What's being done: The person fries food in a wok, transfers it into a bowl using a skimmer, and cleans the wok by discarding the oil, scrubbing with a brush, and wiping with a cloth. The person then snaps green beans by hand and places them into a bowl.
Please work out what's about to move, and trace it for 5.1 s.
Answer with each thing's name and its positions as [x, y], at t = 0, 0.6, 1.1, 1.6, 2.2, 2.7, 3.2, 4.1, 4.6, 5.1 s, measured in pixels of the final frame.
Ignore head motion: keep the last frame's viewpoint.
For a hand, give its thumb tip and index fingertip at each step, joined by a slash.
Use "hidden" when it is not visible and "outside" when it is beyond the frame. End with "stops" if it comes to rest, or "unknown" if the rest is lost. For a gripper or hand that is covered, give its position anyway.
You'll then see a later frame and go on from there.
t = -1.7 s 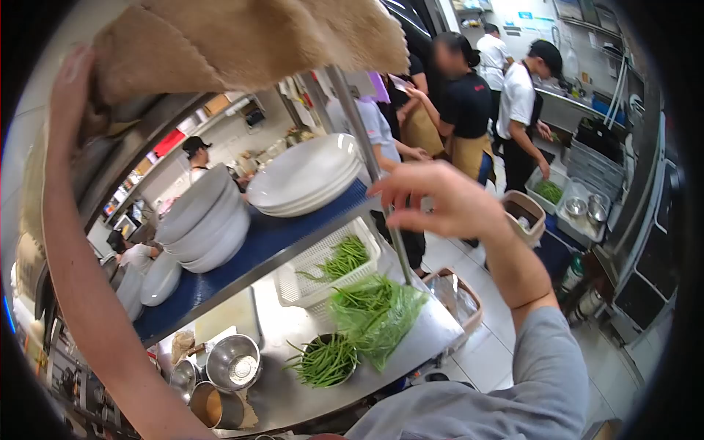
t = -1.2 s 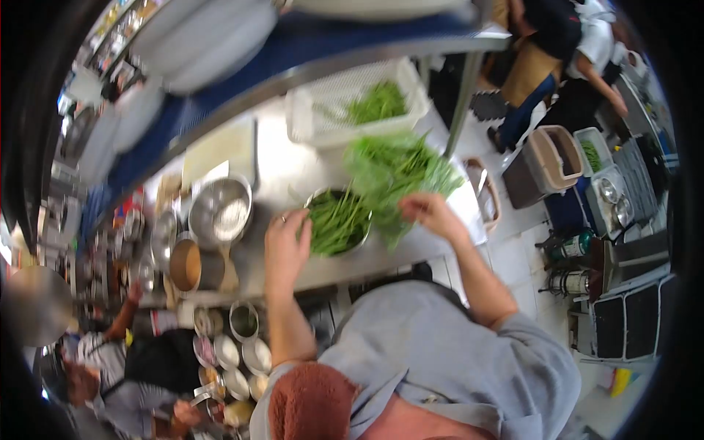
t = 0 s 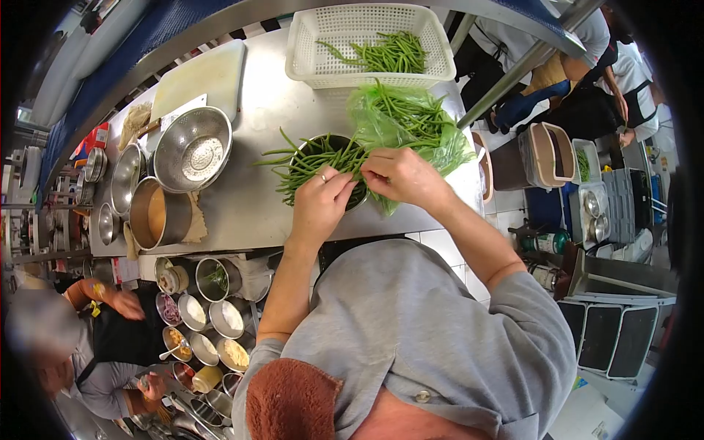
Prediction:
handful of green beans: [339, 178] [283, 194] [254, 220] [320, 188] [305, 193] [299, 208] [290, 214] [275, 200] [317, 212] [324, 214]
left hand: [352, 183]/[350, 175] [284, 188]/[294, 189] [236, 209]/[251, 211] [330, 189]/[329, 178] [323, 183]/[323, 184] [308, 194]/[311, 193] [289, 198]/[292, 197] [279, 186]/[289, 182] [326, 204]/[322, 199] [335, 208]/[330, 204]
right hand: [372, 175]/[370, 171] [333, 193]/[332, 187] [353, 144]/[350, 139] [354, 165]/[350, 156] [354, 162]/[350, 161] [341, 180]/[336, 182] [339, 174]/[331, 172] [343, 173]/[337, 169] [343, 189]/[335, 181] [348, 190]/[345, 190]

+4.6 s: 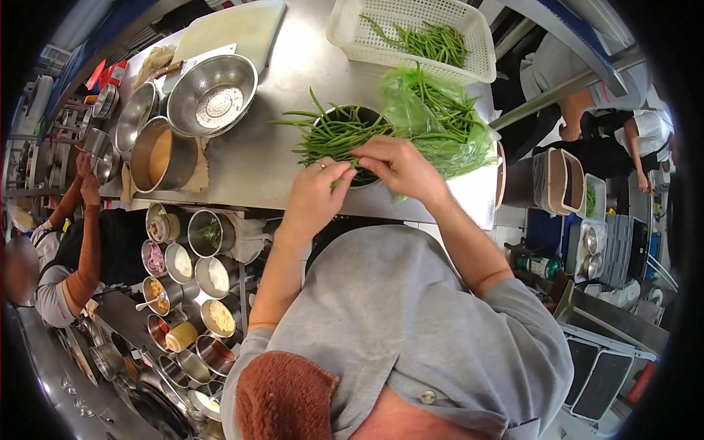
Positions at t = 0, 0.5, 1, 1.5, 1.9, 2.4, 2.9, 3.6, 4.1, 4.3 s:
handful of green beans: [338, 178] [344, 182] [331, 160] [337, 132] [300, 154] [306, 160] [279, 165] [330, 134] [306, 128] [308, 132]
left hand: [348, 171]/[345, 166] [357, 178]/[352, 172] [346, 150]/[345, 141] [357, 122]/[362, 114] [294, 120]/[314, 117] [294, 129]/[311, 135] [272, 133]/[288, 148] [339, 125]/[343, 113] [323, 117]/[331, 113] [328, 127]/[333, 124]
right hand: [369, 161]/[362, 151] [372, 163]/[369, 162] [376, 127]/[377, 124] [383, 133]/[381, 125] [358, 131]/[357, 107] [380, 122]/[375, 123] [344, 128]/[340, 127] [371, 122]/[364, 119] [362, 139]/[356, 140] [358, 142]/[356, 145]

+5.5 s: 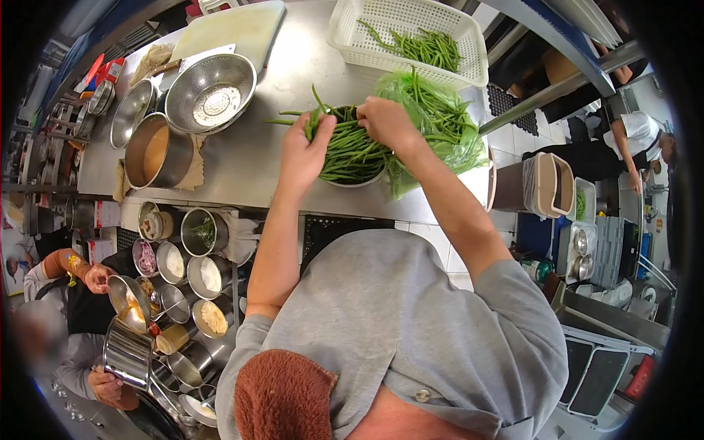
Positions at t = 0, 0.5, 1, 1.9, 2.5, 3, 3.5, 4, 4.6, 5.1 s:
handful of green beans: [312, 123] [343, 129] [321, 108] [314, 120] [347, 124] [329, 109] [307, 110] [267, 109] [337, 132] [299, 118]
left hand: [323, 118]/[326, 121] [353, 130]/[353, 118] [337, 105]/[348, 109] [325, 119]/[318, 117] [360, 126]/[351, 115] [348, 108]/[340, 108] [327, 106]/[323, 108] [285, 99]/[292, 106] [350, 134]/[347, 123] [316, 114]/[323, 120]
right hand: [364, 120]/[365, 118] [383, 122]/[380, 118] [363, 127]/[357, 121] [360, 120]/[359, 119] [376, 123]/[375, 122] [365, 126]/[365, 123] [355, 130]/[363, 135] [353, 117]/[347, 114] [365, 124]/[364, 128] [350, 130]/[349, 123]

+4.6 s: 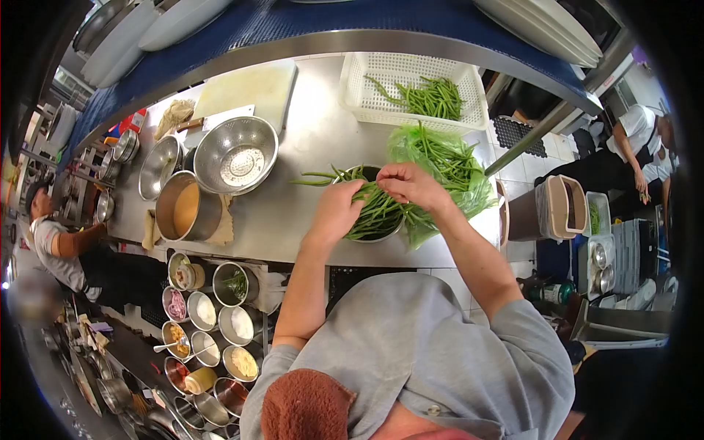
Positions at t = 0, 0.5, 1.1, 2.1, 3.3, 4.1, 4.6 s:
handful of green beans: [356, 195] [321, 185] [288, 195] [350, 193] [300, 188] [356, 193] [334, 188]
left hand: [368, 196]/[365, 186] [337, 180]/[343, 185] [302, 185]/[314, 187] [361, 192]/[356, 184] [303, 172]/[312, 177] [365, 189]/[362, 178] [351, 186]/[352, 185]
right hand: [380, 186]/[379, 189] [368, 192]/[366, 185] [381, 179]/[373, 178] [394, 182]/[390, 178] [357, 192]/[350, 184] [399, 180]/[395, 176] [384, 180]/[382, 172]

